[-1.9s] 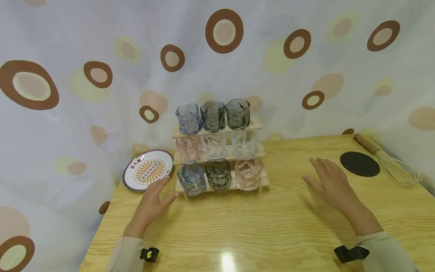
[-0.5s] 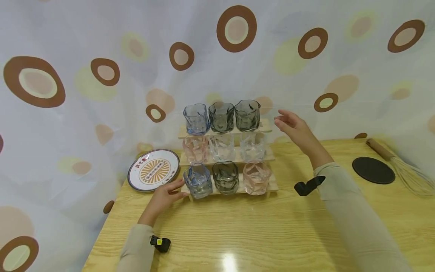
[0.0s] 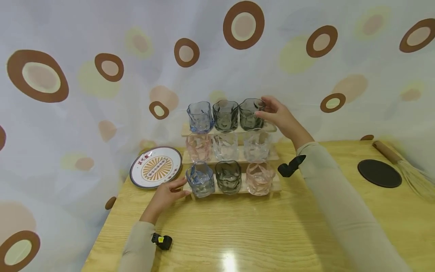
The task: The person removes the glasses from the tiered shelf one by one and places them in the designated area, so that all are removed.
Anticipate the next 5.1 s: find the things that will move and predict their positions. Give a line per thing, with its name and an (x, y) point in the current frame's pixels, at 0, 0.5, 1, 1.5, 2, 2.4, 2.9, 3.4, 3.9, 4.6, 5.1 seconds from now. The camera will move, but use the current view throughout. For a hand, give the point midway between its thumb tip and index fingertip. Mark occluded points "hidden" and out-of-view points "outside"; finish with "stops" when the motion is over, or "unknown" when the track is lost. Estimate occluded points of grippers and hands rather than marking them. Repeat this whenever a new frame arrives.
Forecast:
smoky dark glass tumbler: (251, 114) (252, 114) (255, 113) (285, 107) (295, 125) (288, 141) (285, 144) stops
right hand: (262, 106) (255, 109) (257, 108) (288, 101) (299, 118) (294, 135) (290, 140) (291, 139) (303, 126) (286, 108) (248, 105)

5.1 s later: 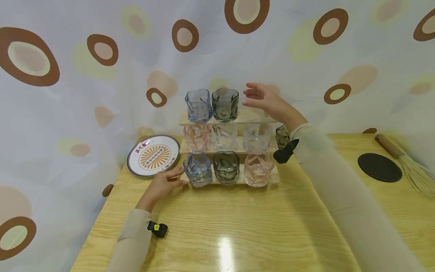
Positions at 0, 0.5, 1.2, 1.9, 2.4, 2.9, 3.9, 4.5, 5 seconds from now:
smoky dark glass tumbler: (225, 104) (225, 105) (225, 105) (225, 105) (245, 92) (296, 87) (316, 131) (309, 139) (309, 138)
right hand: (249, 95) (233, 98) (230, 99) (230, 99) (250, 85) (302, 81) (319, 126) (313, 133) (313, 133)

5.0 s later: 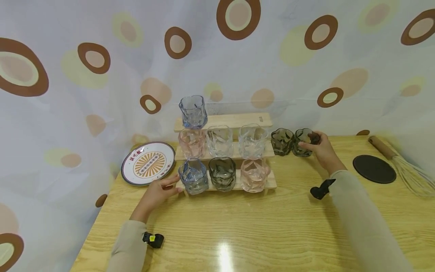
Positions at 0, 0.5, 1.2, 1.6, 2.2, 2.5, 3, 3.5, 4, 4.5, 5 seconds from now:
blue glass tumbler: (193, 111) (193, 111) (193, 111) (193, 111) (193, 111) (193, 111) (193, 112) (194, 112) (193, 112) (196, 109) (222, 93)
right hand: (308, 136) (315, 135) (313, 117) (288, 110) (238, 100) (219, 100) (202, 103) (199, 106) (198, 106) (200, 102) (227, 85)

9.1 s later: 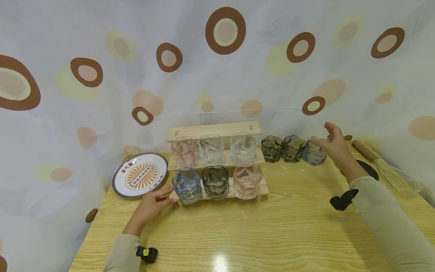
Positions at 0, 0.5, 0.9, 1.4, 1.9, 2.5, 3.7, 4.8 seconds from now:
clear glass tumbler: (243, 149) (243, 149) (243, 149) (244, 149) (244, 149) (244, 148) (285, 157) (278, 165)
right hand: (320, 129) (280, 133) (260, 138) (248, 140) (248, 141) (249, 141) (288, 150) (283, 158)

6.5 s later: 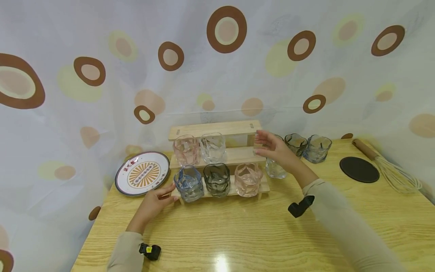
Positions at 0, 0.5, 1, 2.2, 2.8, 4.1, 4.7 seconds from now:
clear glass tumbler: (213, 147) (213, 147) (213, 148) (215, 147) (245, 138) (313, 153) (305, 162)
right hand: (260, 140) (231, 139) (222, 140) (221, 139) (253, 128) (316, 148) (309, 156)

